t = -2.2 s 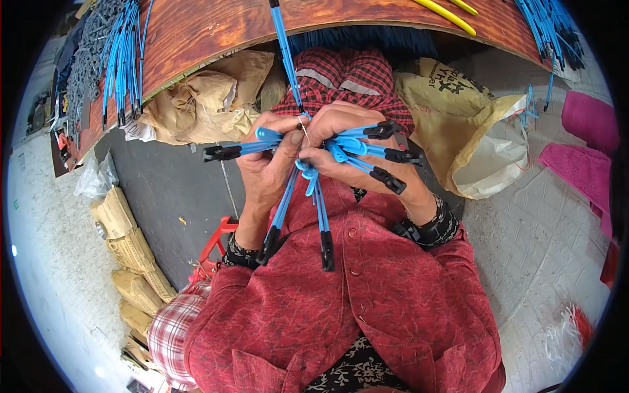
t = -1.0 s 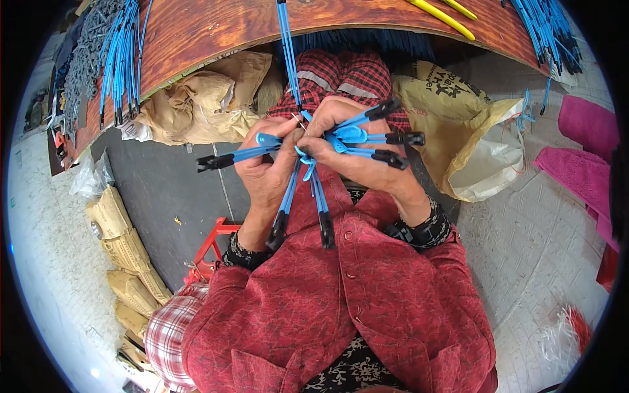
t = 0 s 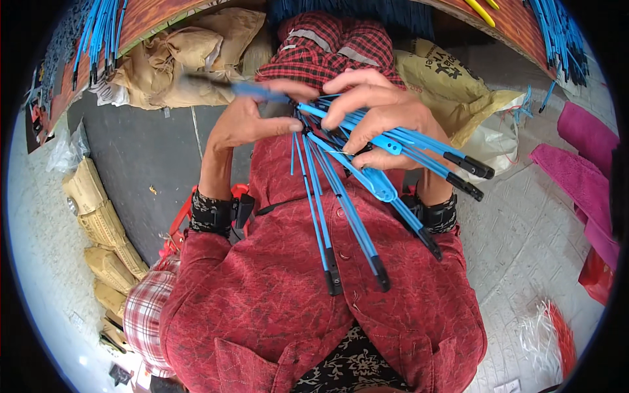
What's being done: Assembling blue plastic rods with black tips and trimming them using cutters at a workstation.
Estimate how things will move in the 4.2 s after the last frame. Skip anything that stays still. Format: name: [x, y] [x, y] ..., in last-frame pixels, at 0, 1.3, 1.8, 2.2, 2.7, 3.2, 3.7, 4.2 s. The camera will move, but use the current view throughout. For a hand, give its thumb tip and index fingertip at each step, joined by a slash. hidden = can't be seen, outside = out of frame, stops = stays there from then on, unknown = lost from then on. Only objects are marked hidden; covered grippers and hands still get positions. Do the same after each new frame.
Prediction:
bunch of blue rods with black tips: [339, 147] [336, 125] [337, 123] [333, 119] [321, 114] [300, 109] [299, 112] [294, 111]
left hand: [299, 133]/[311, 95] [306, 112]/[300, 112] [264, 107]/[272, 104] [246, 101]/[261, 93] [235, 115]/[248, 97] [263, 90]/[263, 74] [273, 93]/[267, 84] [279, 90]/[267, 83]
right hand: [356, 171]/[352, 148] [359, 137]/[340, 54] [358, 133]/[351, 107] [366, 129]/[367, 108] [357, 130]/[347, 108] [308, 109]/[307, 92] [297, 109]/[291, 90] [294, 108]/[299, 87]

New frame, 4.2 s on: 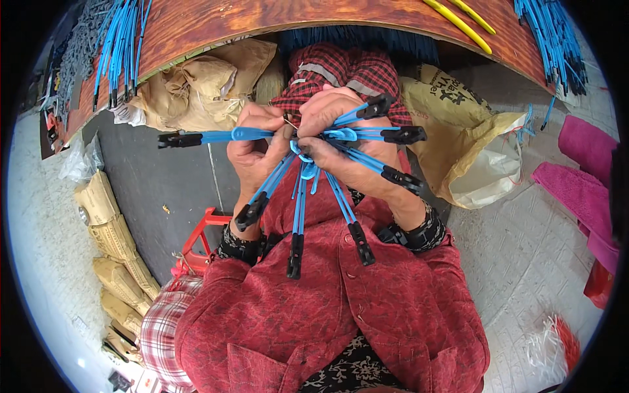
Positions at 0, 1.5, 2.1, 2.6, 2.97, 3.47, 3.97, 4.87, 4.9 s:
bunch of blue rods with black tips: [307, 150] [310, 147] [326, 148] [313, 168] [320, 176] [307, 167] [304, 165] [316, 184] [316, 185]
left hand: [293, 129]/[282, 124] [298, 126]/[289, 119] [312, 132]/[307, 122] [291, 158]/[297, 144] [309, 192]/[308, 161] [295, 167]/[287, 156] [283, 174]/[275, 161] [311, 196]/[305, 179] [311, 196]/[305, 179]
right hand: [306, 149]/[310, 130] [308, 140]/[321, 128] [317, 134]/[324, 124] [299, 180]/[322, 118] [299, 149]/[332, 125] [310, 153]/[327, 119] [370, 185]/[314, 123] [328, 162]/[316, 146] [327, 161]/[315, 147]

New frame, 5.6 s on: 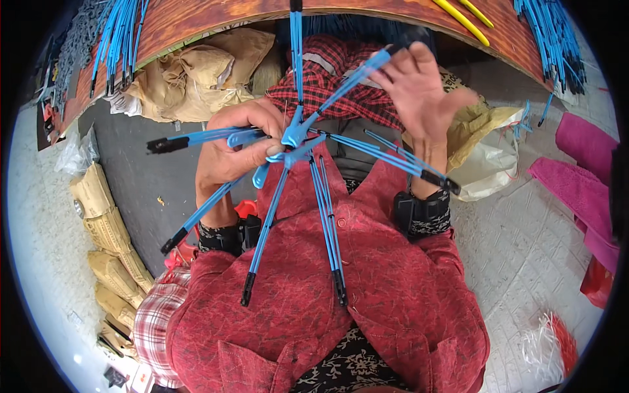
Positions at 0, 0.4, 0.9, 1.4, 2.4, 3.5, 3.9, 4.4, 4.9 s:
bunch of blue rods with black tips: [300, 147] [304, 147] [301, 147] [305, 142] [303, 151] [294, 155] [289, 145] [283, 136] [285, 137]
left hand: [281, 151]/[276, 139] [292, 150]/[290, 134] [290, 151]/[290, 133] [302, 148]/[295, 128] [289, 164]/[293, 148] [277, 163]/[277, 148] [275, 153]/[274, 138] [262, 140]/[261, 120] [259, 140]/[268, 111]
right hand: [465, 78]/[418, 52] [319, 144]/[307, 108] [309, 140]/[305, 122] [305, 144]/[308, 114] [310, 138]/[295, 127] [277, 111]/[276, 98] [282, 104]/[275, 88] [281, 96]/[280, 83] [286, 91]/[286, 77]

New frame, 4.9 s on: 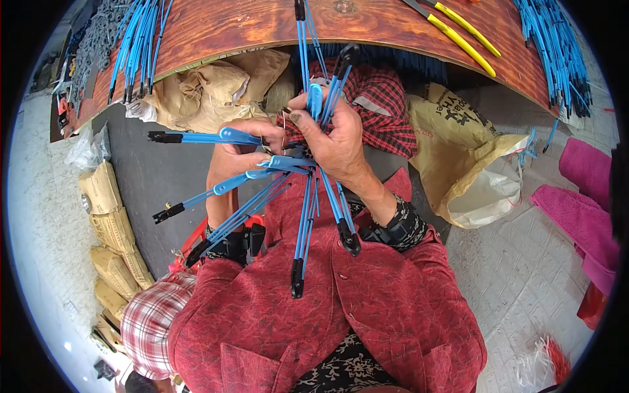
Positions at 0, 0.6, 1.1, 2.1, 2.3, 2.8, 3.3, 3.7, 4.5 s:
left hand: [270, 164]/[280, 137] [267, 167]/[276, 134] [270, 172]/[284, 133] [252, 186]/[271, 150] [255, 190]/[275, 154] [254, 177]/[271, 147] [259, 170]/[275, 140] [263, 163]/[273, 132] [268, 156]/[274, 125]
right hand: [297, 119]/[298, 105] [296, 119]/[300, 108] [299, 138]/[298, 106] [271, 101]/[290, 69] [272, 103]/[261, 103] [288, 131]/[301, 126] [293, 138]/[307, 133] [294, 134]/[310, 131] [295, 130]/[311, 129]

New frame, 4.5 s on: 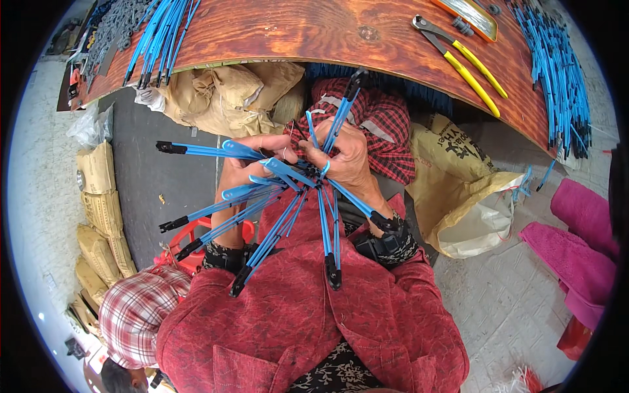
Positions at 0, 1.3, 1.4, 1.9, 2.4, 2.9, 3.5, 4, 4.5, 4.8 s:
bunch of blue rods with black tips: [302, 177] [303, 182] [304, 186] [302, 180] [303, 178] [302, 176] [304, 184] [310, 196] [312, 190] [312, 187]
left hand: [275, 167]/[285, 138] [281, 168]/[293, 144] [287, 188]/[305, 156] [288, 164]/[298, 144] [282, 158]/[294, 131] [283, 166]/[291, 130] [286, 176]/[293, 151] [295, 195]/[292, 183] [299, 188]/[293, 178] [295, 186]/[290, 175]
right hand: [303, 146]/[320, 147] [301, 148]/[317, 147] [304, 147]/[320, 146] [305, 144]/[322, 144] [307, 148]/[322, 143] [305, 152]/[316, 141] [305, 160]/[303, 141] [308, 185]/[312, 158] [311, 175]/[309, 155] [308, 174]/[309, 154]

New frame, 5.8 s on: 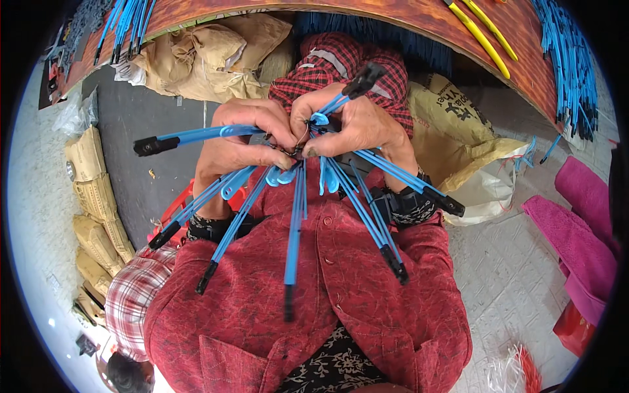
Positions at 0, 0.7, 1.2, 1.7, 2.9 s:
bunch of blue rods with black tips: [300, 163] [301, 164] [301, 146] stops
left hand: [288, 166]/[285, 146] [292, 171]/[289, 149] [292, 144]/[288, 126] [289, 151]/[287, 135] [293, 142]/[296, 128]
right hand: [308, 153]/[300, 140] [308, 157]/[303, 141] [304, 138]/[300, 121] [306, 143]/[301, 129] [309, 139]/[309, 129]

